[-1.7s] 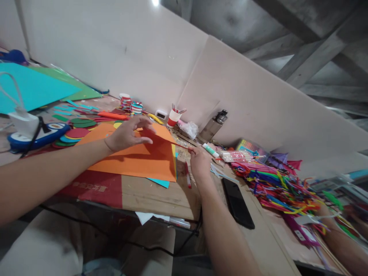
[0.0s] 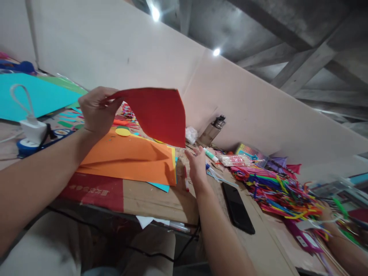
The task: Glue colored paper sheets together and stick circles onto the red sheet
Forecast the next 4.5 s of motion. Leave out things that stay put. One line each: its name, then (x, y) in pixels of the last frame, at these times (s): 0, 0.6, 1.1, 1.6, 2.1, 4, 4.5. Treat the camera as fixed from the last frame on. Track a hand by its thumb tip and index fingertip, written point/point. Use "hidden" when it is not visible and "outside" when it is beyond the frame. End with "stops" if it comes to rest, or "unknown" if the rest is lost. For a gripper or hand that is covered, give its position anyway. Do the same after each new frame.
stack of colored sheets with orange top and red back: (159, 113) (163, 139) (162, 149) (161, 152) (160, 154) (152, 153) (156, 149)
left hand: (125, 96)/(121, 94) (137, 127)/(144, 119) (136, 145)/(135, 149) (138, 168)/(143, 160) (136, 171)/(149, 160) (147, 142)/(147, 140) (149, 140)/(148, 137)
right hand: (187, 149)/(198, 143) (186, 150)/(181, 141) (181, 158)/(174, 149) (161, 181)/(163, 166) (162, 182)/(161, 169) (160, 167)/(162, 157) (152, 184)/(142, 188)

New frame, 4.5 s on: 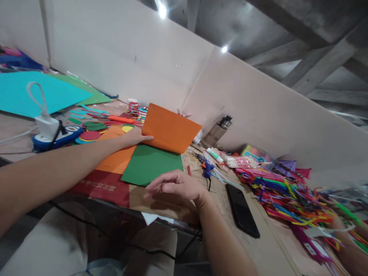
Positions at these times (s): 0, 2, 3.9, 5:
blue hot glue gun: (207, 165) hidden (157, 143) (191, 156)

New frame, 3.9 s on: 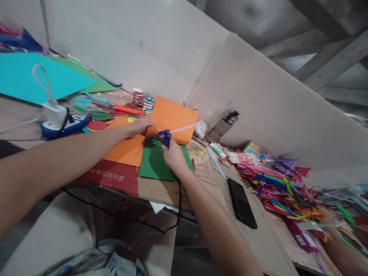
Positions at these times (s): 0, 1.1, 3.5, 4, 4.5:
stack of colored sheets with orange top and red back: hidden (169, 141) (167, 136) (169, 131) hidden
blue hot glue gun: (164, 136) (196, 150) (174, 143) (159, 138) (166, 141)
right hand: (164, 145)/(165, 140) (195, 157)/(196, 149) (174, 150)/(176, 148) (158, 145)/(161, 143) (165, 147)/(168, 145)

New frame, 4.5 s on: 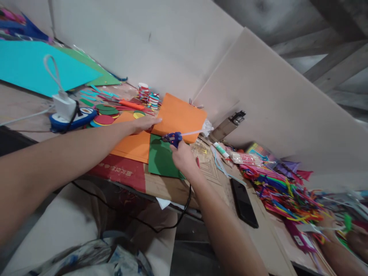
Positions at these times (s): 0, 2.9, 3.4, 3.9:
blue hot glue gun: (174, 139) (177, 142) (196, 146) (201, 147)
right hand: (172, 144)/(174, 142) (175, 148)/(177, 147) (192, 152)/(193, 150) (198, 151)/(199, 151)

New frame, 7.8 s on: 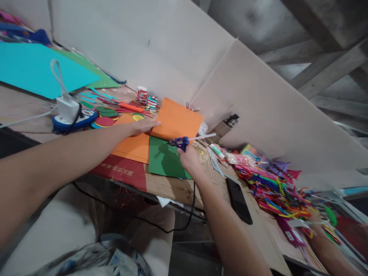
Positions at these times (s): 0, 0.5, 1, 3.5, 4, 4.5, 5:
stack of colored sheets with orange top and red back: (171, 136) (171, 135) (173, 131) (173, 139) (171, 146) (171, 150) (166, 151)
blue hot glue gun: (181, 143) (177, 141) (168, 139) (194, 149) (219, 161) (212, 159) (207, 157)
left hand: (161, 123)/(154, 127) (160, 123)/(154, 127) (162, 123)/(153, 127) (164, 126)/(158, 129) (157, 142)/(161, 142) (169, 136)/(167, 137) (170, 144)/(169, 133)
right hand: (180, 149)/(181, 147) (174, 147)/(176, 145) (166, 145)/(168, 143) (190, 154)/(189, 156) (214, 162)/(217, 164) unknown

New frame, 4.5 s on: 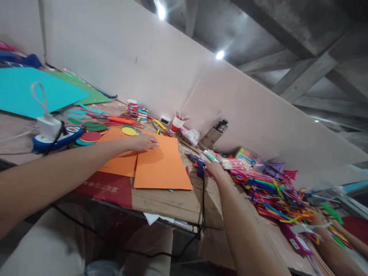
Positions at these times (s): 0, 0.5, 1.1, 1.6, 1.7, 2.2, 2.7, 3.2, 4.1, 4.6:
stack of colored sheets with orange top and red back: (161, 159) (158, 162) (146, 172) (146, 170) (147, 169) (145, 169) (143, 167) (143, 171) (146, 166) (153, 163)
left hand: (158, 146)/(157, 147) (161, 154)/(160, 143) (153, 153)/(155, 150) (153, 156)/(154, 145) (154, 156)/(153, 145) (154, 154)/(148, 140) (152, 149)/(144, 137) (155, 152)/(155, 143) (151, 148)/(152, 141) (154, 141)/(153, 142)

